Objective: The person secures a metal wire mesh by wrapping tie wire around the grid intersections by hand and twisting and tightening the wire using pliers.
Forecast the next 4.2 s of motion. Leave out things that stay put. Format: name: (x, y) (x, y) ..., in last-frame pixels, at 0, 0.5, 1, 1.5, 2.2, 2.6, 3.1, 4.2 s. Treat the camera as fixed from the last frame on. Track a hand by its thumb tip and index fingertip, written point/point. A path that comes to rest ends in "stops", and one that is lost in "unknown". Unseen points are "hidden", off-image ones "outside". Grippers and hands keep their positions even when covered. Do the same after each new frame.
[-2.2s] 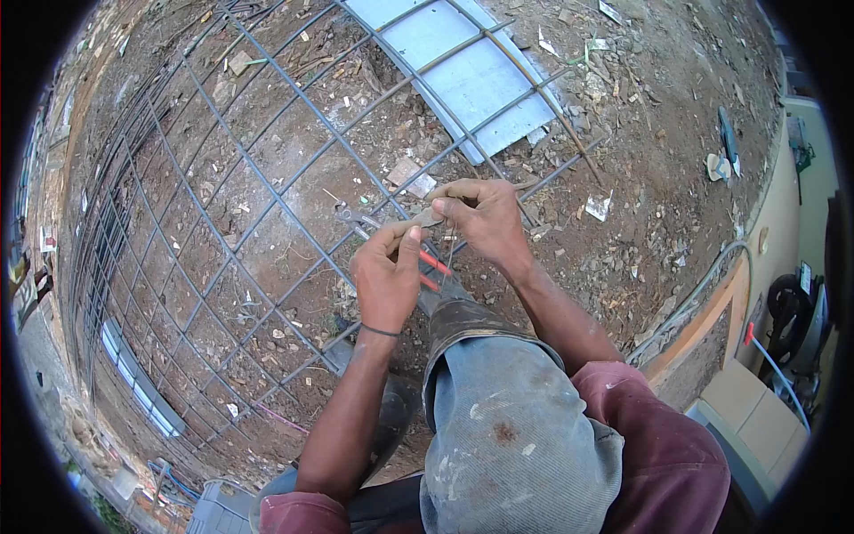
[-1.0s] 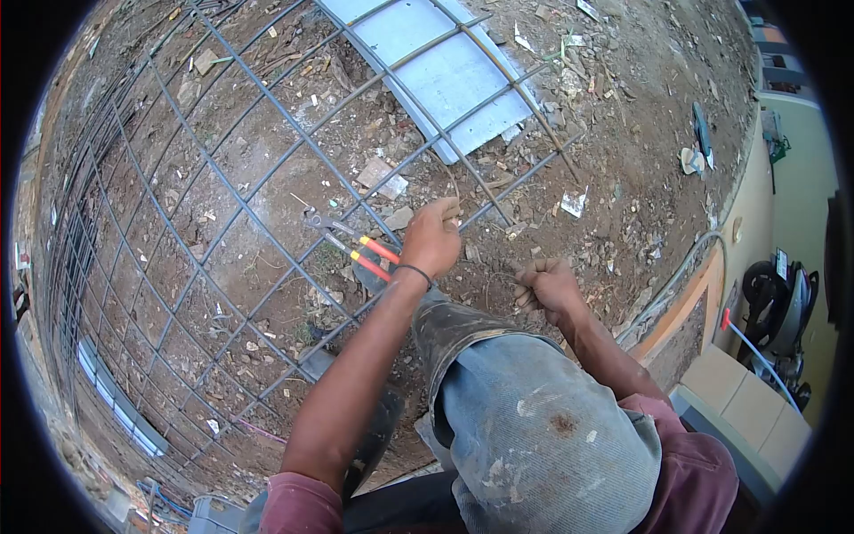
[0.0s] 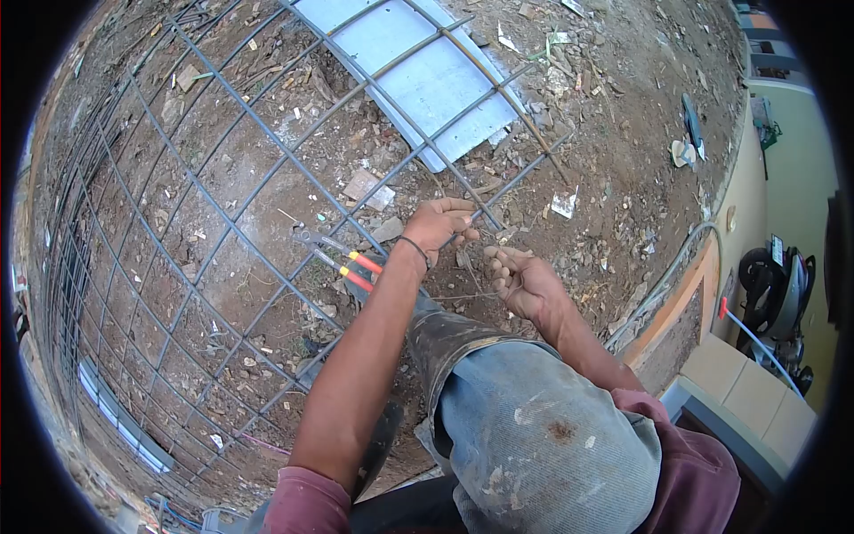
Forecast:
long thin tie wire: (475, 290) (477, 280) (488, 244) (486, 260) (504, 255) (498, 271) (498, 273) (493, 264)
left hand: (470, 218)/(473, 206) (470, 217)/(473, 205) (481, 186)/(468, 223) (480, 190)/(475, 211) (477, 191)/(469, 217) (477, 191)/(467, 217) (478, 190)/(465, 200) (476, 190)/(481, 198)
right hand: (502, 249)/(488, 247) (504, 228)/(487, 227) (503, 224)/(497, 231) (490, 234)/(510, 219) (498, 208)/(497, 204) (489, 212)/(488, 216) (486, 212)/(480, 211) (490, 185)/(483, 171)

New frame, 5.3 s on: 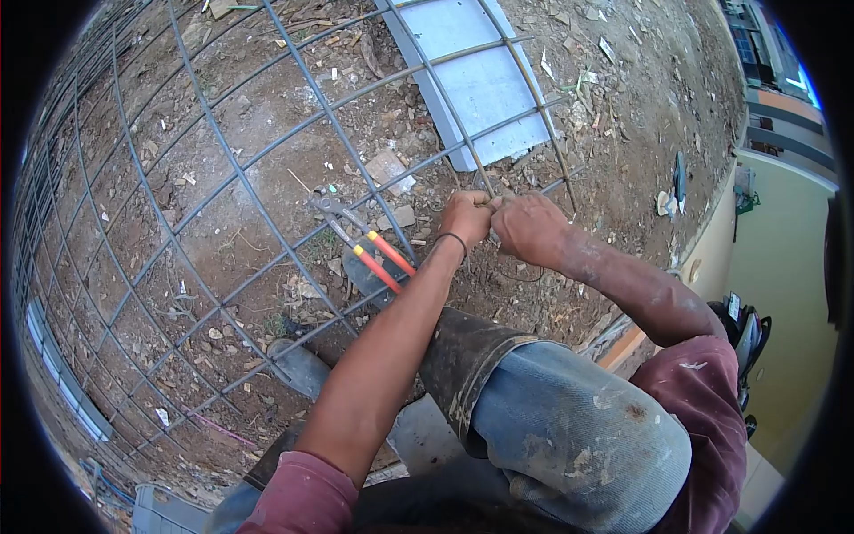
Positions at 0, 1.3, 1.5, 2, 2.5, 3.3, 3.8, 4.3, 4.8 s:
pliers with red and yellow handles: (363, 242) (363, 242) (363, 242) (363, 242) (398, 207) (500, 118) (559, 237) stops
long thin tie wire: (512, 272) (512, 236) (512, 239) (500, 239) (503, 232) stops
right hand: (504, 223)/(505, 216) (516, 217)/(520, 223) (514, 222)/(517, 234) (506, 233)/(501, 236) (339, 263)/(349, 218) (488, 151)/(482, 128) (574, 247)/(565, 231) (581, 245)/(562, 209) (580, 256)/(567, 214)

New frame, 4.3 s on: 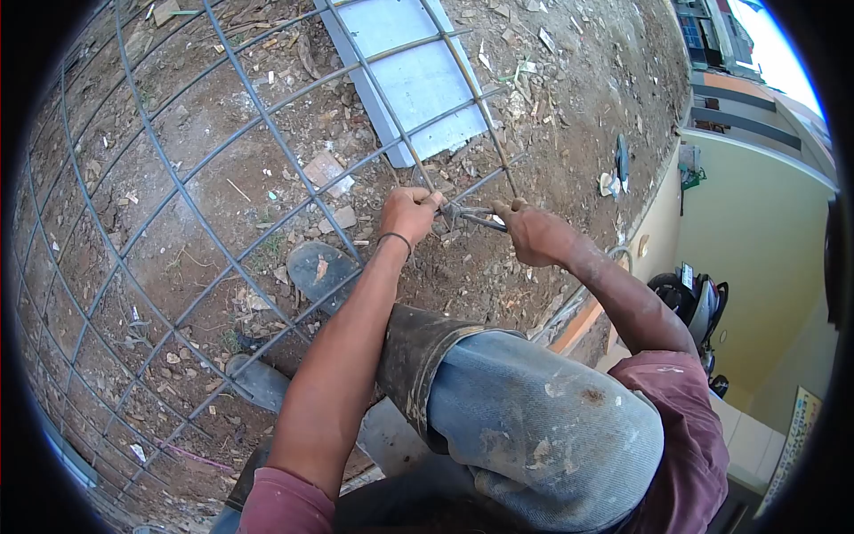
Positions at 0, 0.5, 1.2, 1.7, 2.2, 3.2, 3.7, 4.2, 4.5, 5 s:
pliers with red and yellow handles: (496, 220) (501, 222) (505, 223) (495, 191) (504, 230) (507, 227) (504, 200) (509, 208) (498, 192) (509, 201)
long thin tie wire: (447, 224) (446, 221) (446, 219) (449, 216) (450, 221) (435, 216) (428, 215) (432, 215) (428, 217) (453, 223)
left hand: (438, 192)/(438, 199) (436, 191)/(436, 198) (436, 192)/(437, 198) (435, 192)/(435, 200) (438, 193)/(432, 203) (430, 174)/(437, 176) (429, 176)/(433, 179) (424, 177)/(424, 177) (416, 188)/(411, 176) (278, 266)/(274, 248)
right hand: (525, 230)/(503, 197) (525, 242)/(509, 201) (515, 218)/(519, 210) (501, 183)/(499, 179) (514, 222)/(524, 215) (505, 229)/(526, 253) (516, 193)/(519, 174) (532, 225)/(546, 217) (514, 186)/(506, 169) (530, 221)/(536, 218)

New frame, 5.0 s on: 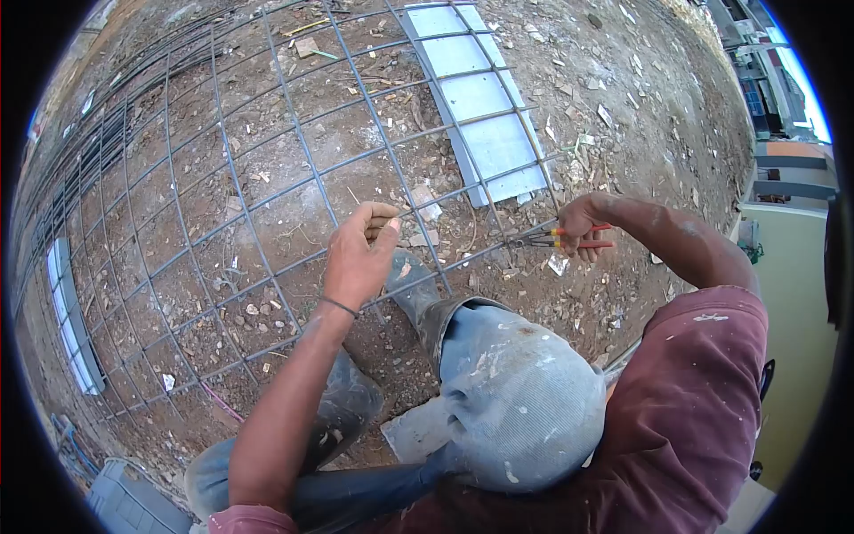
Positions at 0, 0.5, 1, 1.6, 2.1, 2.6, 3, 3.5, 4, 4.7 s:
pliers with red and yellow handles: (556, 239) (546, 245) (550, 275) (547, 243) (552, 264) (556, 263) (548, 288) (531, 294) (492, 286) (496, 328)
long thin tie wire: (510, 242) (506, 251) (515, 252) (510, 250) (511, 250) (511, 253) (512, 254) (515, 253) (524, 255) (524, 255)
left hand: (395, 220)/(393, 213) (199, 375)/(204, 333) (149, 261)/(166, 230) (126, 259)/(146, 231) (113, 265)/(136, 230) (118, 266)/(141, 231) (99, 268)/(127, 231) (106, 277)/(134, 234) (124, 264)/(153, 223) (142, 249)/(171, 217)
right hand: (569, 250)/(575, 250) (559, 239)/(561, 229) (541, 270)/(545, 281) (551, 236)/(554, 225) (536, 258)/(546, 274) (547, 263)/(562, 270) (532, 271)/(534, 285) (527, 277)/(520, 288) (482, 272)/(477, 274) (546, 264)/(543, 258)

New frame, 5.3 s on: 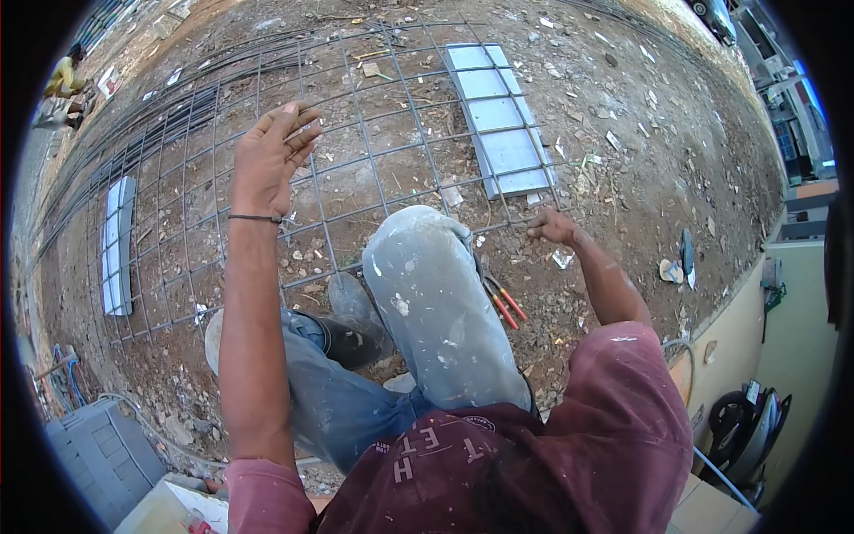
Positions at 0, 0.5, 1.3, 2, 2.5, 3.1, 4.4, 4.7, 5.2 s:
pliers with red and yellow handles: (496, 294) (496, 294) (499, 295) (522, 251) (521, 254) (567, 235) (423, 232) stops
long thin tie wire: (523, 230) (521, 150) (331, 132) (290, 137) (277, 138) (305, 131) (389, 111) (499, 120) (527, 133)
left hand: (289, 104)/(303, 103) (400, 128)/(401, 132) (279, 76)/(327, 100) (232, 85)/(285, 90) (218, 90)/(268, 95) (262, 88)/(274, 106) (375, 72)/(369, 62) (480, 91)/(483, 75) (514, 108)/(523, 102)
right hand: (530, 229)/(530, 231) (549, 178)/(535, 173) (493, 310)/(512, 297) (514, 252)/(516, 261) (508, 249)/(503, 264) (556, 234)/(551, 243) (429, 231)/(445, 224) (534, 108)/(532, 115) (535, 136)/(544, 99)

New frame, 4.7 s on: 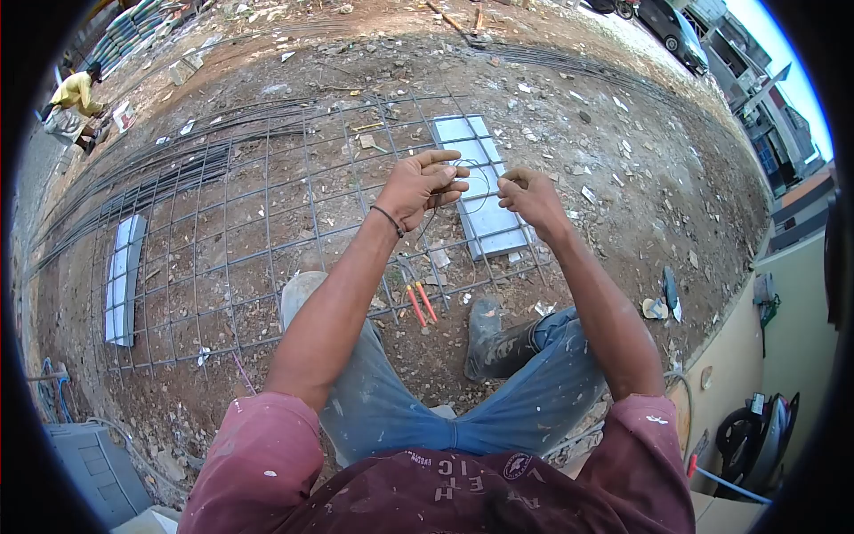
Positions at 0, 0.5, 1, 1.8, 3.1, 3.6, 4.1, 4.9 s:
long thin tie wire: (470, 190) (489, 199) (488, 191) (476, 191) (460, 188) (462, 171) (447, 169) (471, 179)
left hand: (453, 168)/(456, 154) (479, 180)/(488, 174) (467, 182)/(478, 181) (454, 179)/(466, 195) (451, 163)/(459, 174) (455, 161)/(462, 169) (431, 149)/(440, 158) (453, 160)/(459, 168)
right hand: (498, 177)/(498, 182) (496, 200)/(504, 170) (502, 191)/(502, 187) (497, 187)/(490, 175) (481, 189)/(480, 186) (498, 160)/(479, 161) (498, 182)/(510, 130) (500, 177)/(483, 171)

